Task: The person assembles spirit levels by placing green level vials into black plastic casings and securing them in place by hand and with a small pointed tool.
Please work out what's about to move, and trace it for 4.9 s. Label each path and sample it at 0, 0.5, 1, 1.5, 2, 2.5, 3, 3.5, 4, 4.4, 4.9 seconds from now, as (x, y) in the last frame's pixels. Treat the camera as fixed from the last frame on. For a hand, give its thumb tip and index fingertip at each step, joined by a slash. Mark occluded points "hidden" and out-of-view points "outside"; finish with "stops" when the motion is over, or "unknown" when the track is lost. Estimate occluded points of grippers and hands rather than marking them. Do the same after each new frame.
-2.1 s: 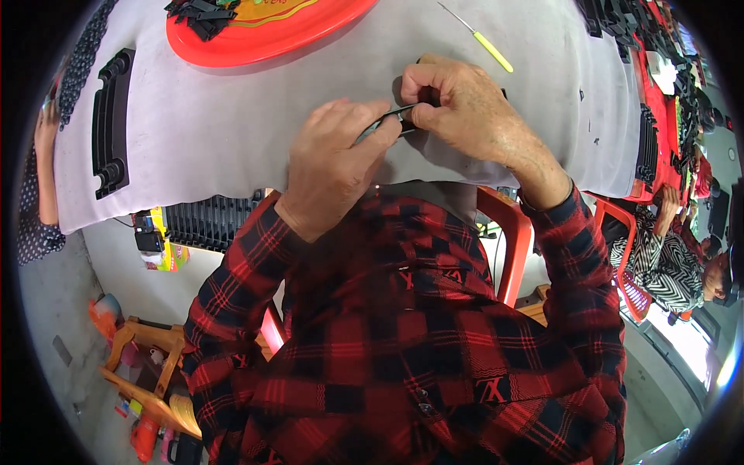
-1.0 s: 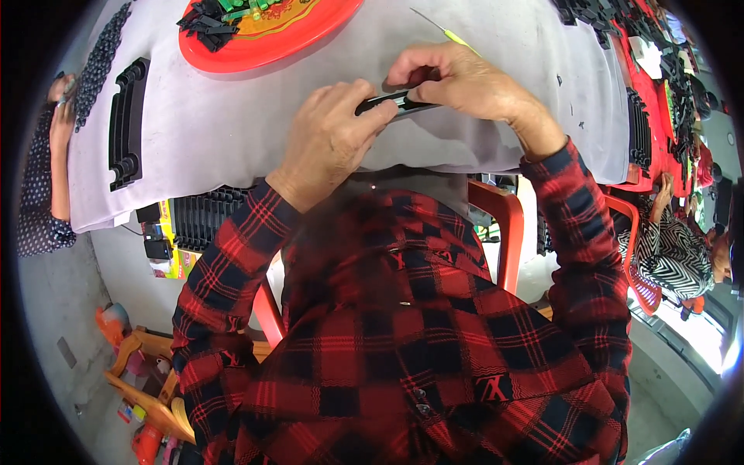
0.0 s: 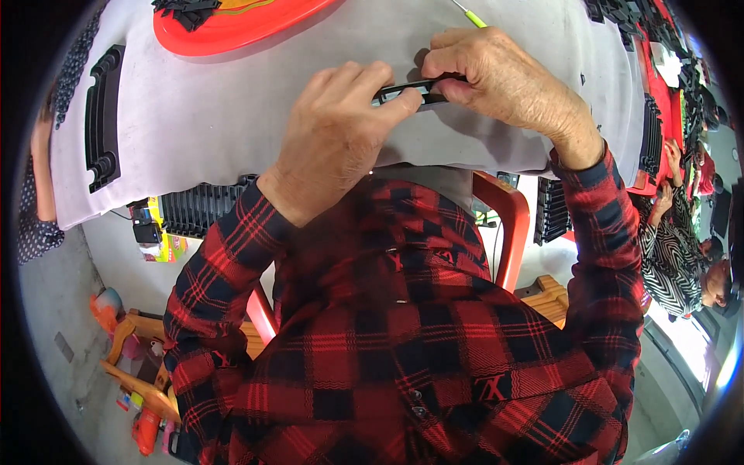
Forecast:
left hand: (385, 114)/(408, 99) (386, 114)/(411, 99) (385, 115)/(415, 98) (381, 115)/(411, 96) (382, 113)/(384, 83) (387, 113)/(399, 95) (385, 114)/(404, 94) (385, 114)/(404, 92) (386, 113)/(402, 92) (386, 113)/(404, 94) (387, 112)/(410, 98)
right hand: (438, 83)/(441, 77) (444, 82)/(443, 78) (447, 89)/(436, 82) (441, 88)/(432, 80) stops

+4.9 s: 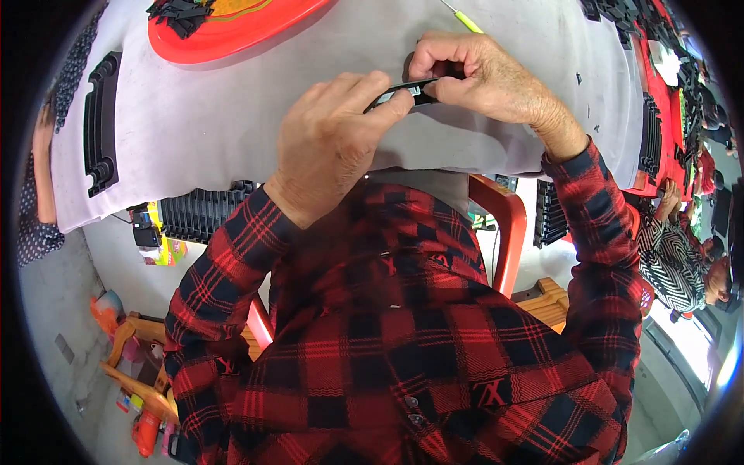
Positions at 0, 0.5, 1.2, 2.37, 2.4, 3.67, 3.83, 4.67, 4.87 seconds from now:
left hand: (379, 115)/(402, 100) (365, 103)/(371, 68) (359, 93)/(378, 75) (359, 90)/(386, 74) (360, 89)/(386, 75) (359, 91)/(386, 78) (359, 90)/(387, 78) (406, 94)/(396, 79) (407, 95)/(395, 83)

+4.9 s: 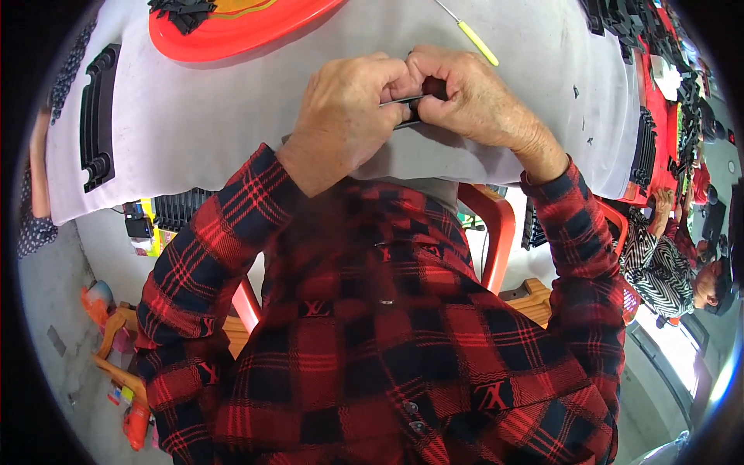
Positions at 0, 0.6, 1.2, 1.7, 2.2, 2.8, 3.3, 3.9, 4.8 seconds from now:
long black plastic level casing: (388, 114) (388, 111) (386, 110) (389, 115) (384, 104) (381, 110) (383, 115) (383, 111) (376, 81)
left hand: (403, 104)/(392, 91) (397, 109)/(386, 94) (397, 101)/(388, 91) (393, 108)/(390, 98) (395, 99)/(386, 92) (389, 129)/(397, 109) (378, 134)/(404, 114) (381, 133)/(401, 112) (342, 105)/(180, 56)
right hand: (417, 105)/(413, 90) (416, 103)/(414, 92) (415, 101)/(408, 91) (424, 104)/(416, 95) (415, 95)/(408, 85) (415, 99)/(413, 93) (428, 105)/(418, 96) (417, 104)/(412, 93) (443, 136)/(451, 115)

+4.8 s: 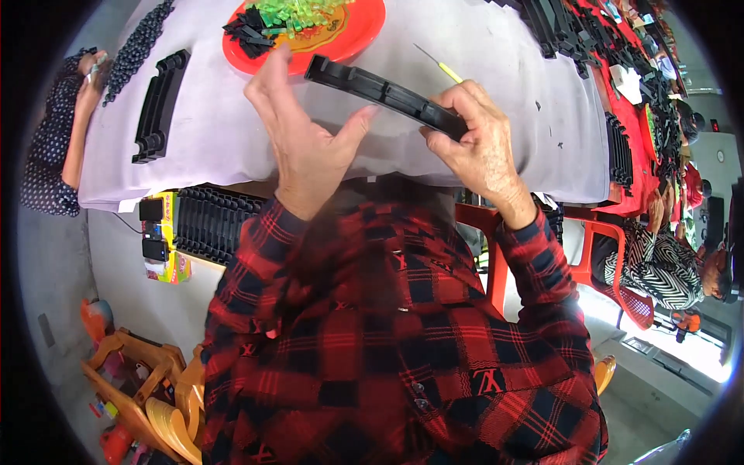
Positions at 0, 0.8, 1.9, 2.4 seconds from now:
long black plastic level casing: (387, 94) (381, 91) (376, 107) (384, 103)
left hand: (366, 105)/(284, 46) (394, 100)/(384, 64) (384, 105)/(366, 97) (388, 103)/(373, 89)
right hand: (434, 131)/(437, 113) (426, 123)/(439, 101) (397, 154)/(398, 113) (407, 130)/(403, 112)

